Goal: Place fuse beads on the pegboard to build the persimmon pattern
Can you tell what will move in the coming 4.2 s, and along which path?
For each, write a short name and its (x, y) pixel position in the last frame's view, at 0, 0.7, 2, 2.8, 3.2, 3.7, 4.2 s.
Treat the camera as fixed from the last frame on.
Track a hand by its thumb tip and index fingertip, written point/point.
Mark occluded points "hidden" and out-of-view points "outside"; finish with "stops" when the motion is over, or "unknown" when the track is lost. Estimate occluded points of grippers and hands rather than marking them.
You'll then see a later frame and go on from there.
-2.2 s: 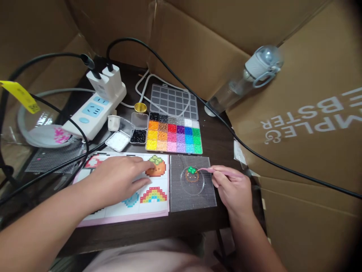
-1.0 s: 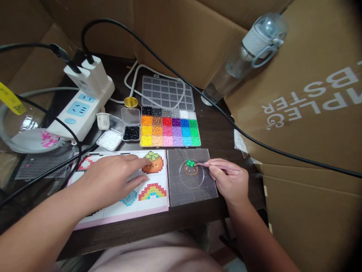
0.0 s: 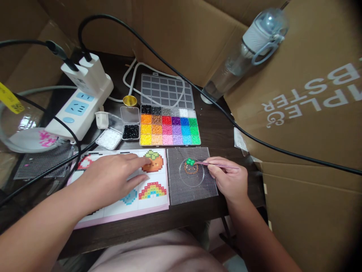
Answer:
pink tweezers: (217, 164) (224, 152) (198, 116) (203, 119) (178, 113) (178, 121) (178, 124)
right hand: (208, 164)/(206, 164) (229, 150)/(228, 152) (192, 114)/(192, 115) (196, 118)/(194, 118) (171, 113)/(168, 114) (168, 122)/(167, 123) (169, 126)/(167, 128)

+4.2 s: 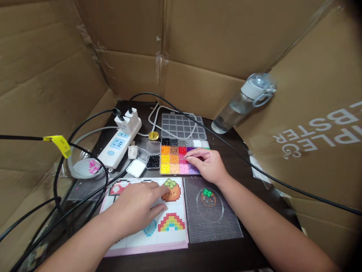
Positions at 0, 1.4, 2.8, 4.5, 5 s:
pink tweezers: (194, 156) (207, 152) (238, 201) hidden hidden
left hand: (162, 203)/(166, 197) (162, 203)/(167, 196) (163, 202)/(165, 193) (167, 211)/(169, 195) (168, 211)/(169, 196)
right hand: (186, 157)/(185, 158) (195, 154)/(193, 156) (228, 197)/(224, 199) unknown

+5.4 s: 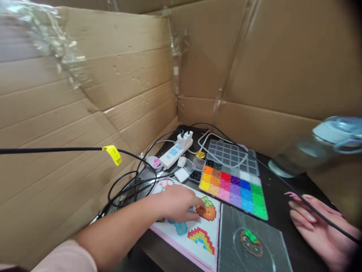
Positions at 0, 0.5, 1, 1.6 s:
left hand: (199, 220)/(203, 210) (199, 218)/(203, 211) (198, 225)/(204, 211) (199, 228)/(204, 210)

